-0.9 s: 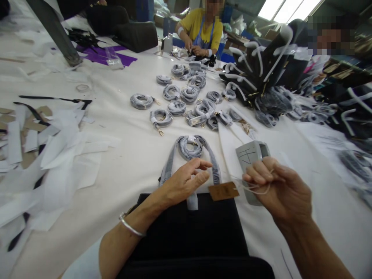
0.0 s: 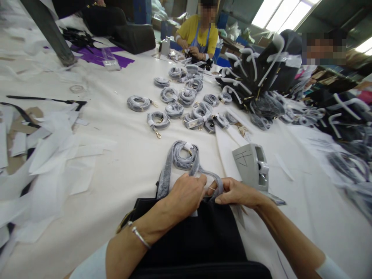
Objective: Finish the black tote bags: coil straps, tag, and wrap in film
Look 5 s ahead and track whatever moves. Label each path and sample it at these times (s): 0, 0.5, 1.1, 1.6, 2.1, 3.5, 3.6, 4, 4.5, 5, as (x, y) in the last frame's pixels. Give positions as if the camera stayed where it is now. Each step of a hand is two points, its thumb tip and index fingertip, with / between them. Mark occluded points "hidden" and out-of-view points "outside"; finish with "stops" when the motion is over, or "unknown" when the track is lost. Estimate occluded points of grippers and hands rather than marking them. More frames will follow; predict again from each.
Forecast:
brown hang tag with string: (212, 190) (236, 211) (238, 217) (229, 205) (221, 201) (231, 194) (231, 194) (235, 187) (231, 187) (229, 187)
left hand: (207, 191)/(205, 188) (203, 189)/(205, 190) (203, 189)/(204, 192) (206, 188)/(216, 184) (207, 188)/(207, 191) (210, 180)/(203, 180) (210, 179)/(203, 178) (205, 190)/(209, 192) (204, 190)/(206, 192) (199, 189)/(201, 194)
right hand: (218, 204)/(210, 197) (219, 180)/(220, 200) (232, 207)/(223, 191) (214, 187)/(216, 191) (207, 185)/(213, 186) (231, 199)/(234, 194) (223, 196)/(225, 186) (231, 187)/(231, 186) (234, 186)/(231, 186) (231, 188)/(227, 187)

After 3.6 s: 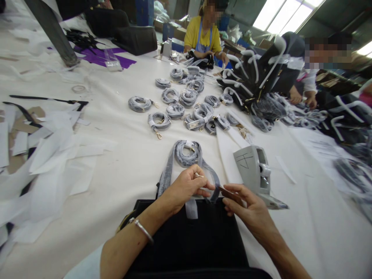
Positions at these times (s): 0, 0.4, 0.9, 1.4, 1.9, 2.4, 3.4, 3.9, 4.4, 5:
brown hang tag with string: (232, 196) (236, 190) (232, 189) (230, 189) (229, 192) (229, 192) (215, 190) (207, 186) (215, 186) (207, 180)
left hand: (210, 181)/(204, 180) (205, 192)/(210, 194) (204, 192)/(207, 194) (200, 190)/(202, 196) (206, 194)/(208, 194) (211, 191)/(206, 190) unknown
right hand: (224, 198)/(226, 188) (232, 189)/(232, 189) (235, 188)/(232, 188) (232, 190)/(228, 189) (229, 194)/(224, 193) (228, 194)/(224, 194) (220, 191)/(216, 190) (204, 194)/(203, 188) (218, 183)/(216, 183) (220, 185)/(214, 183)

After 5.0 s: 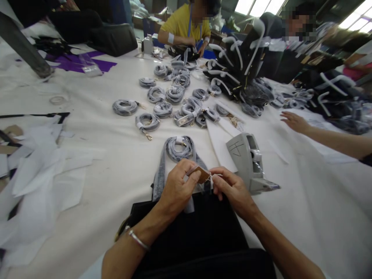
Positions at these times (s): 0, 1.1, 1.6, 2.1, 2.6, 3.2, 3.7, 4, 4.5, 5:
brown hang tag with string: (199, 174) (233, 183) (218, 183) (218, 177) (230, 182) (219, 175) hidden hidden hidden hidden
left hand: (199, 172)/(200, 177) (192, 191)/(205, 176) (193, 191)/(204, 173) (194, 191)/(204, 174) (194, 189)/(208, 181) (197, 191)/(212, 177) (197, 192)/(212, 182) (197, 194)/(219, 182) (198, 194)/(216, 183) (204, 202)/(219, 192)
right hand: (212, 178)/(207, 176) (228, 187)/(223, 187) (214, 194)/(212, 194) (215, 180)/(213, 182) (226, 182)/(232, 173) (210, 191)/(209, 194) (212, 183)/(211, 184) (212, 191)/(211, 183) (217, 204)/(217, 196) (219, 233)/(209, 203)

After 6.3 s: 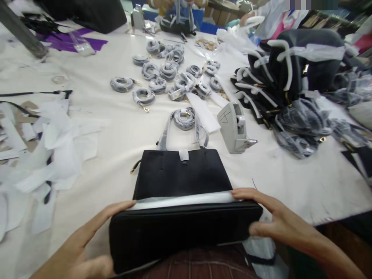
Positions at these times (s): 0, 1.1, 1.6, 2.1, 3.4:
black tote bag with wrapped handles: (183, 203) (178, 191) (179, 189) (180, 187) (176, 234)
white foam wrapping strip: (203, 114) (203, 114) (203, 114) (203, 114) (268, 191)
left hand: (128, 239)/(133, 207) (150, 175)/(142, 182) unknown
right hand: (251, 230)/(237, 201) (228, 189)/(228, 175) (330, 263)/(310, 260) (327, 224)/(314, 216) outside/(297, 191)

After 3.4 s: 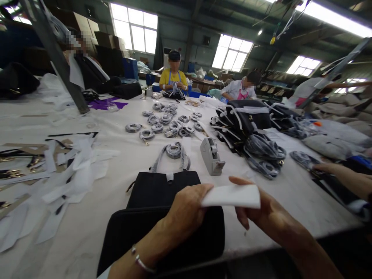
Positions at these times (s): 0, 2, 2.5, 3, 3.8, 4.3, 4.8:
black tote bag with wrapped handles: (160, 217) (157, 219) (155, 217) (155, 217) (153, 213) (153, 211) (152, 207)
white foam wrapping strip: (231, 196) hidden (201, 170) (199, 171) (197, 165) (196, 164) (190, 161)
left hand: (208, 200)/(215, 189) (216, 195)/(206, 195) (217, 190)/(204, 192) (211, 183)/(202, 183) (207, 175)/(198, 176) (205, 173)/(196, 177) (191, 163)/(186, 173)
right hand: (254, 207)/(229, 179) (205, 211)/(204, 209) (199, 207)/(203, 206) (197, 199)/(196, 197) (205, 211)/(210, 220) (205, 214)/(208, 219) (203, 214)/(204, 214)

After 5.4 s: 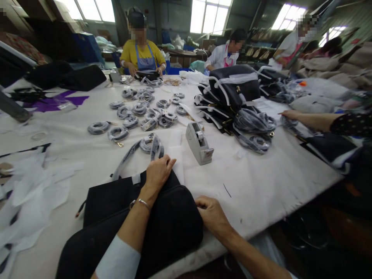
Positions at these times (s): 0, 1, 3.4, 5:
black tote bag with wrapped handles: (131, 223) (127, 225) (139, 227) (142, 216)
white foam wrapping strip: (176, 161) (172, 159) (187, 193) (179, 173)
left hand: (174, 159)/(168, 163) (169, 167)/(170, 163) (181, 169)/(176, 171) (179, 174)/(177, 171)
right hand: (190, 208)/(194, 215) (185, 213)/(186, 208) (214, 257)/(224, 269) unknown

